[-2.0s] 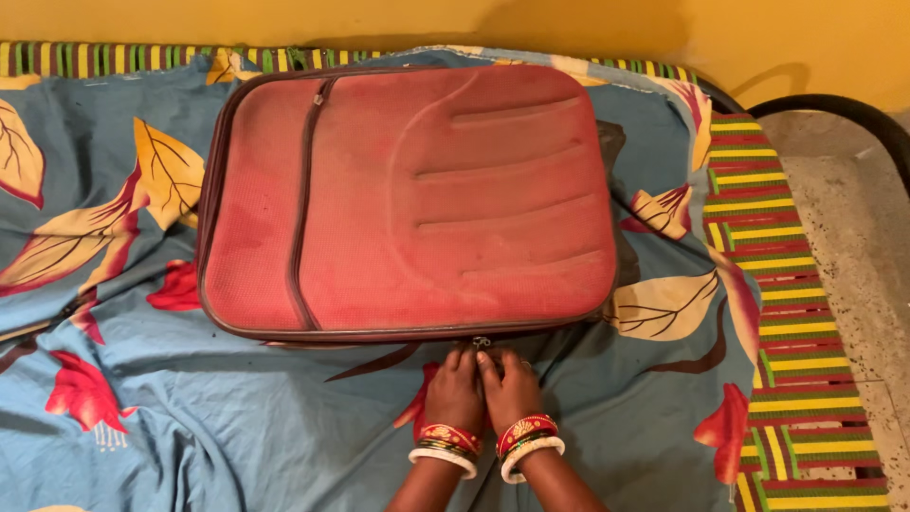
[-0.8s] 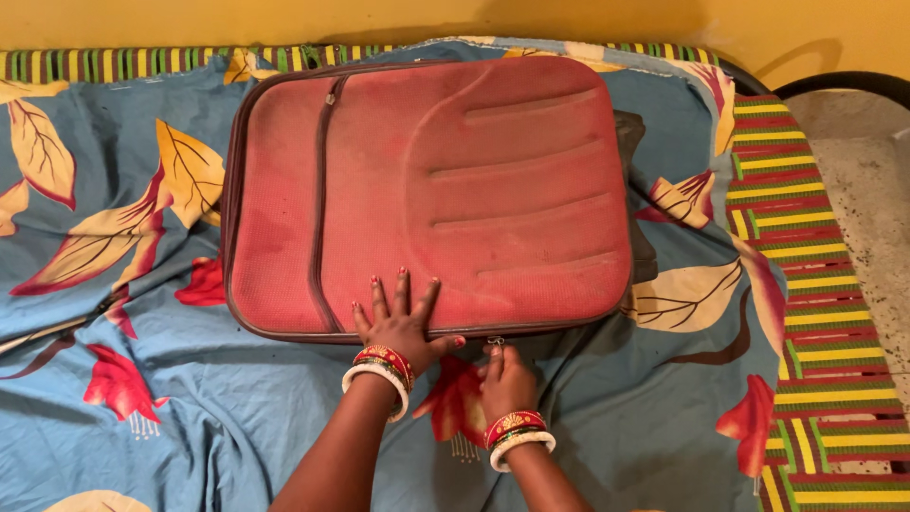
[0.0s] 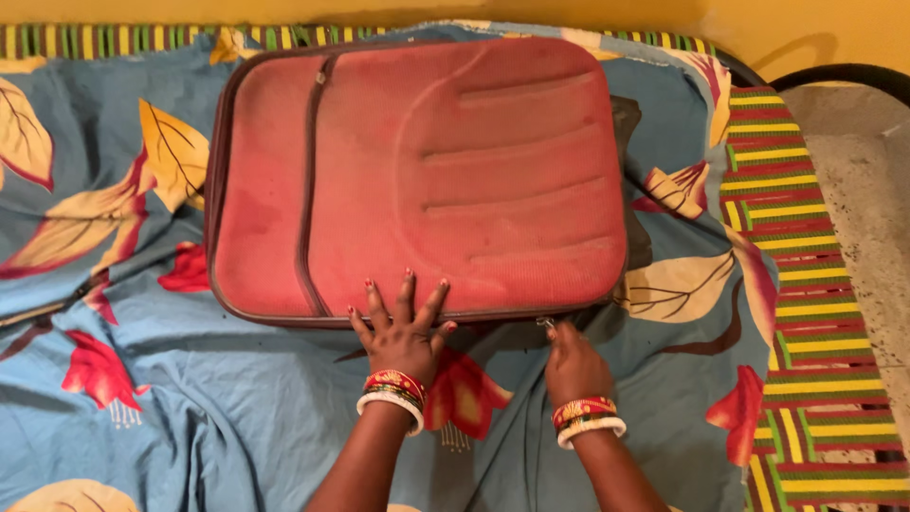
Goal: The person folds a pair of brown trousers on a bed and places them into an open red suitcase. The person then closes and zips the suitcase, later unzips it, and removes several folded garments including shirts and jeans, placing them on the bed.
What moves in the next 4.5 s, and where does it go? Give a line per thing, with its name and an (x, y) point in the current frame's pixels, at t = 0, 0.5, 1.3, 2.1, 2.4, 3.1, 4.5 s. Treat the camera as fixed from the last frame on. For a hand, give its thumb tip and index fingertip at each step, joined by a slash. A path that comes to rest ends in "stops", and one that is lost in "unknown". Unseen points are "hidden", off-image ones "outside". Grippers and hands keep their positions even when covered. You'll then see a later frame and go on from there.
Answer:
left hand: (455, 327)/(445, 283) (456, 326)/(445, 283) (399, 287)/(358, 248) (342, 281)/(326, 241) (344, 281)/(328, 241) (339, 283)/(321, 243) (299, 248)/(256, 204)
right hand: (557, 338)/(556, 337) (634, 299)/(634, 299) (535, 262)/(544, 220) (529, 263)/(540, 221) (538, 262)/(543, 220) (425, 294)/(449, 248) (465, 275)/(485, 233)

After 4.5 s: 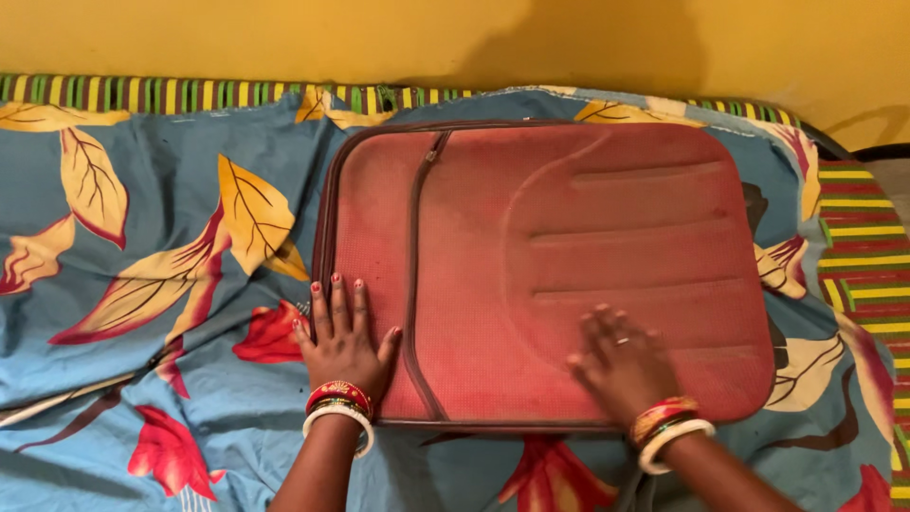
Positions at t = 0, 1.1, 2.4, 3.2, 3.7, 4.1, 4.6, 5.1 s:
left hand: (398, 327)/(357, 279) (397, 239)/(350, 179) (371, 217)/(331, 175) (372, 226)/(328, 174) (357, 216)/(333, 170) (355, 233)/(341, 180) (353, 305)/(334, 256) (371, 337)/(339, 292)
right hand: (573, 363)/(590, 314) (585, 173)/(609, 128) (410, 174)/(418, 125) (354, 198)/(339, 163) (353, 216)/(344, 186) (363, 242)/(349, 212) (362, 332)/(345, 283) (388, 372)/(370, 327)

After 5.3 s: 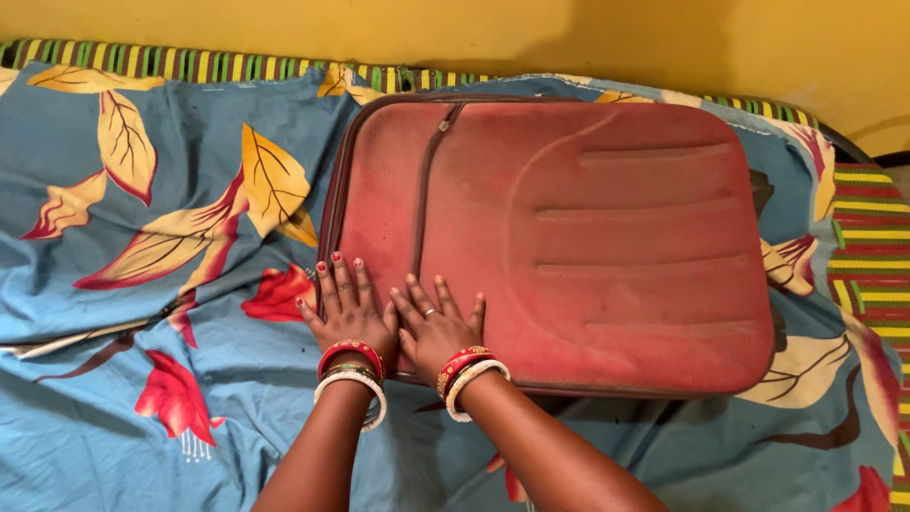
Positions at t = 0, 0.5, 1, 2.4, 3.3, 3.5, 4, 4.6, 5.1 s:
red suitcase: (543, 243) (532, 240) (534, 243) (534, 234) (540, 231) (539, 231) (536, 234) (534, 227) (529, 223)
left hand: (390, 302)/(355, 258) (437, 321)/(384, 287) (440, 323)/(417, 285) (487, 323)/(475, 285) (577, 333)/(550, 287) (577, 332)/(551, 286) (577, 332)/(555, 286) stops
right hand: (400, 332)/(393, 289) (445, 352)/(443, 320) (528, 353)/(526, 319) (641, 350)/(638, 322) (713, 343)/(760, 307) (728, 342)/(763, 313) (719, 384)/(740, 351) (728, 381)/(734, 360) (727, 383)/(729, 361)

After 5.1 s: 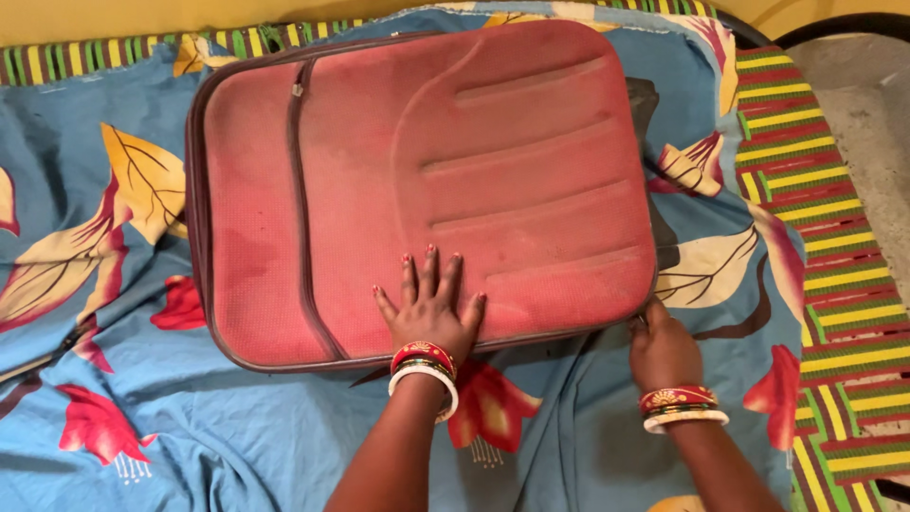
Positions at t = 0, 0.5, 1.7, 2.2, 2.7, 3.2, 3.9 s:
red suitcase: (422, 196) (425, 207) (450, 199) (452, 206) (443, 203) (427, 205) (415, 195)
left hand: (481, 296)/(454, 253) (481, 296)/(455, 254) (653, 305)/(605, 222) (637, 321)/(602, 233) (645, 316)/(597, 241) (502, 311)/(481, 267) (324, 316)/(256, 288)
right hand: (642, 322)/(643, 300) (668, 276)/(666, 277) (660, 201)/(661, 202) (651, 199)/(651, 191) (610, 198)/(641, 146) (607, 191)/(643, 141) (594, 237)/(649, 191)

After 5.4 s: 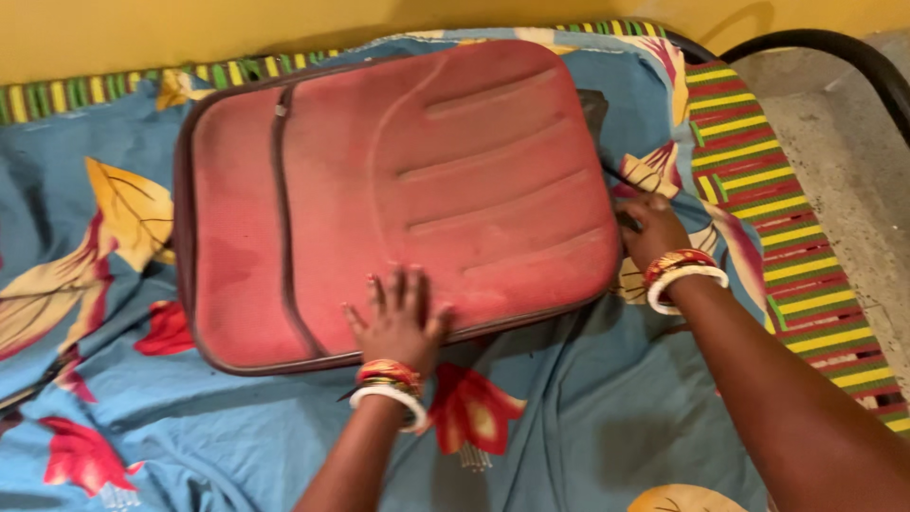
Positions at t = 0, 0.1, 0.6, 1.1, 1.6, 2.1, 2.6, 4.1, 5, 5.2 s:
red suitcase: (401, 208) (389, 200) (397, 207) (398, 203) (400, 206) (393, 206) (390, 223) (401, 215) (391, 215) (389, 221)
left hand: (440, 304)/(405, 264) (461, 306)/(426, 266) (463, 313)/(428, 271) (470, 318)/(428, 271) (472, 322)/(430, 275) (576, 327)/(563, 266) (565, 319)/(563, 273) (397, 381)/(395, 385) (194, 377)/(193, 382) (179, 349)/(175, 356)
right hand: (619, 225)/(615, 206) (618, 221)/(617, 210) (622, 224)/(621, 227) (631, 235)/(620, 226) (619, 232)/(614, 225) (617, 224)/(611, 216) (573, 327)/(587, 329) (397, 332)/(397, 312) (330, 329)/(336, 292) (325, 337)/(331, 299)

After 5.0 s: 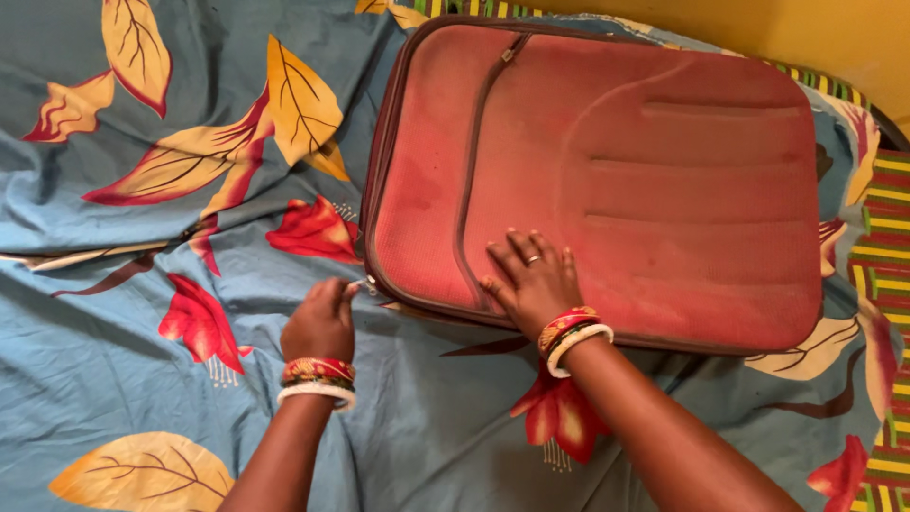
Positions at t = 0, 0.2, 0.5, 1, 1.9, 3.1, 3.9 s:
red suitcase: (591, 191) (582, 196) (586, 199) (585, 202) (588, 219) (595, 190) (588, 190)
left hand: (354, 284)/(346, 288) (345, 253)/(335, 258) (351, 193)/(345, 196) (358, 122)/(348, 128) (416, 148)/(360, 95) (413, 159)/(371, 112) (414, 162)/(386, 115)
right hand: (487, 281)/(495, 247) (477, 287)/(485, 253) (476, 288)/(484, 255) (476, 294)/(480, 257) (469, 304)/(478, 260) (381, 85)/(391, 70) (434, 28)/(438, 29)

